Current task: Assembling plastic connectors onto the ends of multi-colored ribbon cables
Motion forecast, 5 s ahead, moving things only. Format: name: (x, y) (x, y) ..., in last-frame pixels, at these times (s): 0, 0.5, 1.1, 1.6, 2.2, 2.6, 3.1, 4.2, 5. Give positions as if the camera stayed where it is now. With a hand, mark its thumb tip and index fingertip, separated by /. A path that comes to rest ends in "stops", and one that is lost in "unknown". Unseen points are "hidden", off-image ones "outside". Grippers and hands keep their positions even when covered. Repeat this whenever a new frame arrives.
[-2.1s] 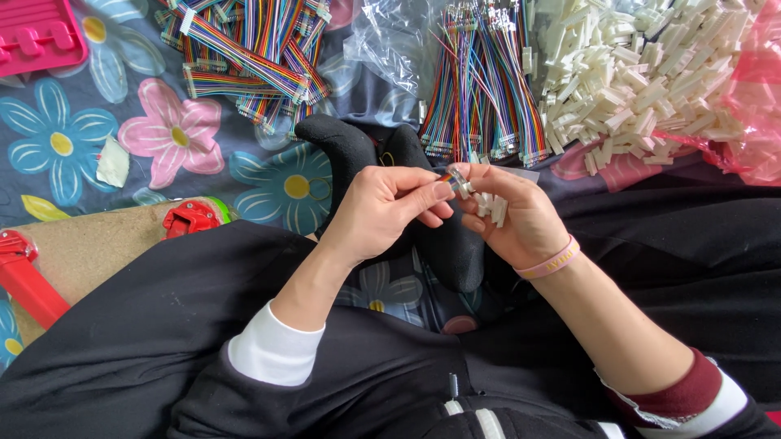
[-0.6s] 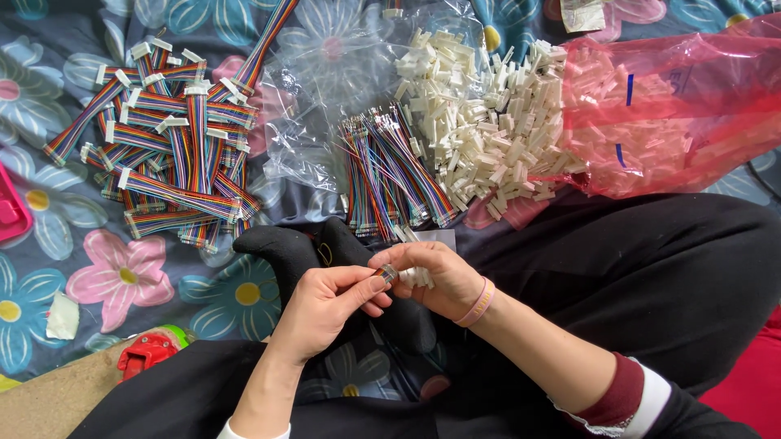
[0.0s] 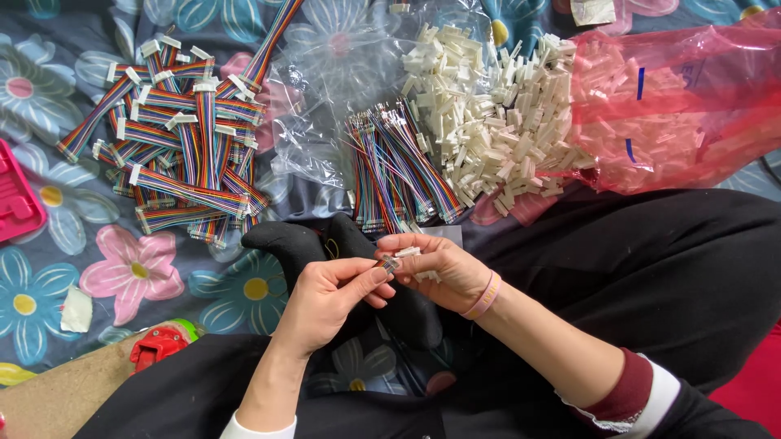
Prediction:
rainbow ribbon cable: (382, 266) (380, 270) (325, 331) (324, 327) (322, 325) (320, 325) (320, 325) (325, 326) (338, 313)
handful of white plastic connectors: (421, 268) (427, 282) (421, 283) (425, 286) (425, 288) (423, 289) (421, 289) (413, 280) (411, 278)
left hand: (385, 271)/(395, 275) (383, 278)/(396, 278) (374, 311)/(379, 315) (369, 305)/(374, 310) (366, 305)/(371, 311) (365, 303)/(368, 310) (364, 304)/(369, 310) (367, 307)/(370, 309) (360, 303)/(372, 313)
right hand: (391, 268)/(382, 244) (396, 278)/(385, 272) (390, 280)/(380, 271) (393, 283)/(380, 274) (391, 287)/(377, 274) (389, 286)/(373, 274) (389, 286)/(378, 273) (385, 289)/(378, 280) (375, 287)/(375, 280)

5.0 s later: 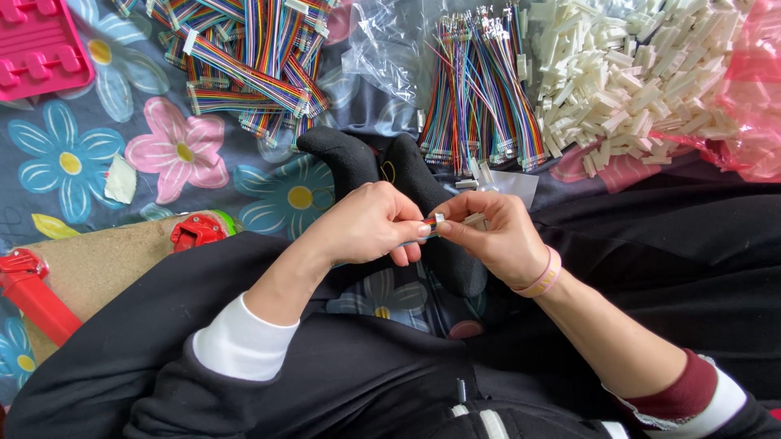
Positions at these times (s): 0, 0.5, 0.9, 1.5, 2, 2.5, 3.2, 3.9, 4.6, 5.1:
rainbow ribbon cable: (390, 240) (395, 220) (333, 143) (236, 29) stops
rainbow ribbon cable: hidden hidden hidden (521, 91) (518, 100) (472, 129) (428, 161) (431, 253) stops
handful of white plastic connectors: (476, 221) (479, 213) hidden hidden hidden (506, 225) (491, 218) hidden hidden hidden
left hand: (420, 235)/(430, 248) (427, 221)/(425, 238) (365, 148)/(371, 138) (415, 177)/(423, 142) (434, 197)/(442, 169) (465, 191)/(483, 180) (446, 162)/(456, 156) (475, 207)/(478, 201) (478, 213)/(479, 211) (476, 212)/(479, 209)
right hand: (434, 222)/(435, 215) (440, 211)/(439, 205) (454, 190)/(451, 200) (516, 162)/(549, 144) (532, 158)/(533, 162) (469, 202)/(473, 212) (450, 227)/(458, 233) (478, 173)/(463, 183) (466, 172)/(461, 196) (464, 176)/(459, 195)

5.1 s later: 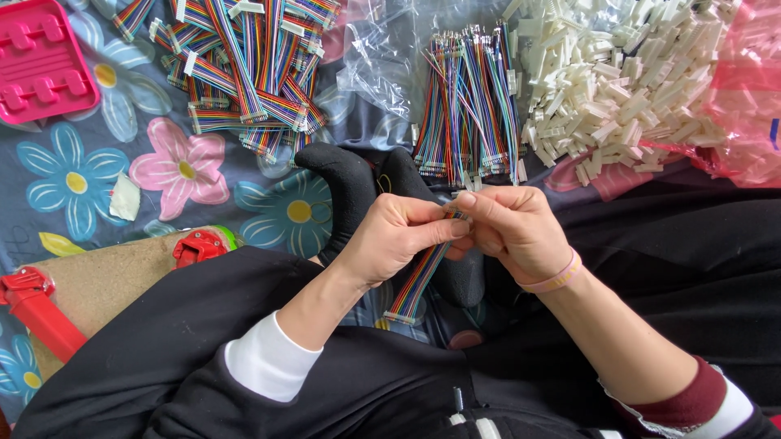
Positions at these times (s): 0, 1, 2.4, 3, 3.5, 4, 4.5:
rainbow ribbon cable: (423, 266) (408, 264) (379, 269) (376, 270) (375, 274) (373, 277) (377, 267)
handful of white plastic connectors: hidden (473, 232) (482, 252) (481, 252) (476, 243) (473, 235) (470, 238)
left hand: (469, 227)/(472, 224) (448, 237)/(455, 239) (434, 256)/(435, 262) (432, 258)/(432, 263) (429, 261)/(430, 267) stops
right hand: (455, 193)/(451, 211) (454, 207)/(439, 197) (454, 237)/(442, 228) (450, 238)/(438, 229) (443, 239)/(436, 231) (439, 243)/(435, 229) (432, 244)/(433, 231)

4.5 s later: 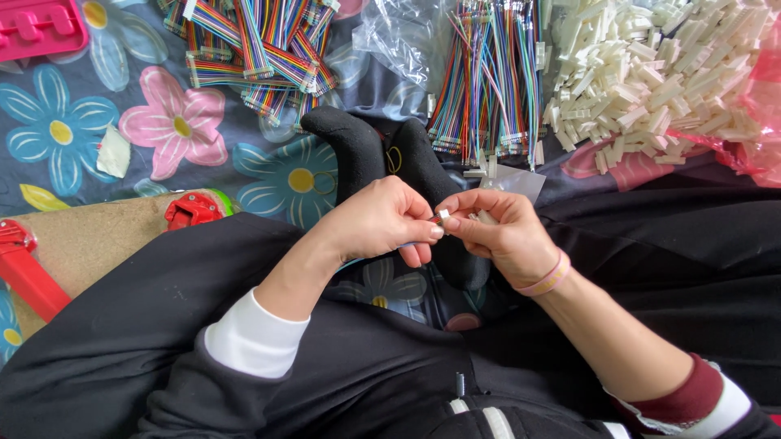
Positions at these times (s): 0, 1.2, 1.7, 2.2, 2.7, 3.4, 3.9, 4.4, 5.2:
rainbow ribbon cable: (384, 241) (378, 219) (377, 219) (335, 146) (278, 31) stops
rainbow ribbon cable: hidden hidden hidden hidden (535, 95) (466, 153) (455, 130) (428, 194) (442, 248)
left hand: (438, 236)/(440, 248) (436, 212)/(424, 220) (425, 203)/(430, 216) (399, 124)/(399, 145) (423, 133)/(427, 124) (470, 161)/(498, 175) (476, 175)/(481, 173) (429, 118)/(443, 122) (489, 220)/(489, 214)
right hand: (444, 221)/(445, 209) (446, 211)/(448, 202) (446, 212)/(449, 203) (477, 188)/(477, 189) (532, 157)/(541, 168) (506, 195)/(516, 222) (461, 209)/(468, 221) (456, 234)/(452, 235) (483, 170)/(489, 202)

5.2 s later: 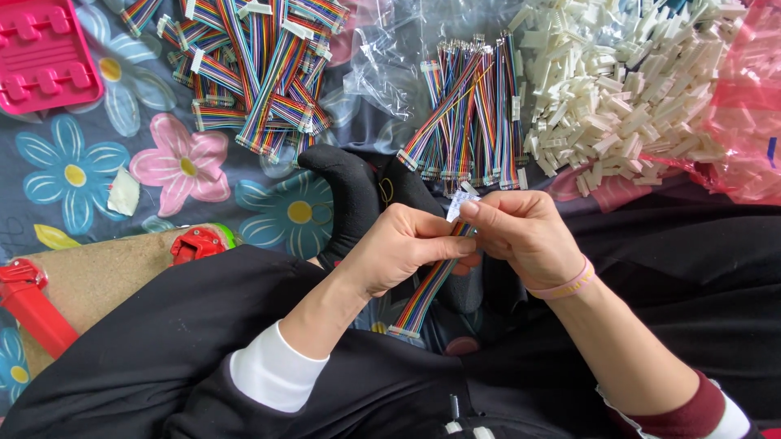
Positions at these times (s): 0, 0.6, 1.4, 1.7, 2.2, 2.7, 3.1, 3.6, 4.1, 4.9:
rainbow ribbon cable: (432, 278) (420, 276) (409, 255) (405, 263) (402, 261) (399, 257) (400, 268) (398, 264) (390, 273) (387, 271)
handful of white plastic connectors: hidden hidden (483, 232) (476, 243) (484, 237) (482, 239) (482, 250) (486, 256) stops
left hand: (475, 250)/(476, 243) (477, 232)/(477, 238) (462, 235)/(465, 240) (462, 242)/(464, 249) (457, 243)/(460, 247) (452, 240)/(457, 242) (457, 262)/(461, 262) (455, 261)/(459, 262) (449, 268)/(450, 272) (444, 263)/(446, 271)
right hand: (467, 203)/(475, 233) (464, 199)/(459, 211) (466, 202)/(454, 194) (465, 226)/(452, 211) (459, 217)/(450, 202) (459, 232)/(455, 220) (459, 228)/(453, 220) (460, 245)/(450, 237) (468, 243)/(455, 239) (467, 246)/(454, 238)

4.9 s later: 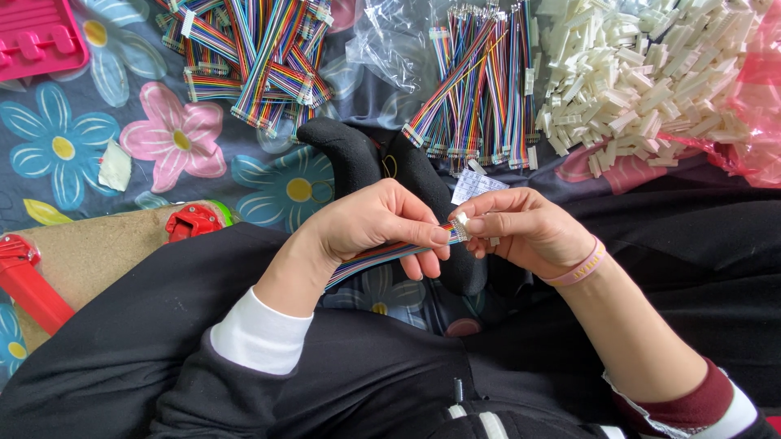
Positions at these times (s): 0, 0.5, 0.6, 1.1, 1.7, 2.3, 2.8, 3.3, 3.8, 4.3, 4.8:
rainbow ribbon cable: (388, 252) (387, 253) (387, 254) (387, 254) (390, 247) (391, 225) (382, 226) (247, 59) stops
rainbow ribbon cable: (449, 79) (449, 79) (449, 79) (449, 79) (449, 79) (449, 79) (449, 79) (450, 78) (465, 131) (416, 164) (406, 216)
handful of white plastic connectors: (492, 239) (491, 230) (490, 229) (489, 220) (490, 219) (488, 214) (484, 213) (485, 217) hidden hidden hidden
left hand: (448, 244)/(450, 253) (448, 250)/(446, 252) (446, 249)/(445, 253) (442, 242)/(444, 248) (432, 232)/(439, 243) (431, 226)/(430, 240) (436, 225)/(435, 244) (409, 126)/(403, 127) (452, 212)/(461, 186) (442, 178)/(451, 175) (400, 150)/(416, 146)
right hand: (472, 227)/(458, 219) (466, 228)/(457, 222) (461, 229)/(456, 222) (451, 226)/(451, 220) (445, 217)/(448, 213) (448, 215)/(452, 213) (450, 214)/(454, 213) (463, 180)/(448, 187) (448, 228)/(443, 231) (438, 236)/(446, 243) (437, 250)/(448, 266)

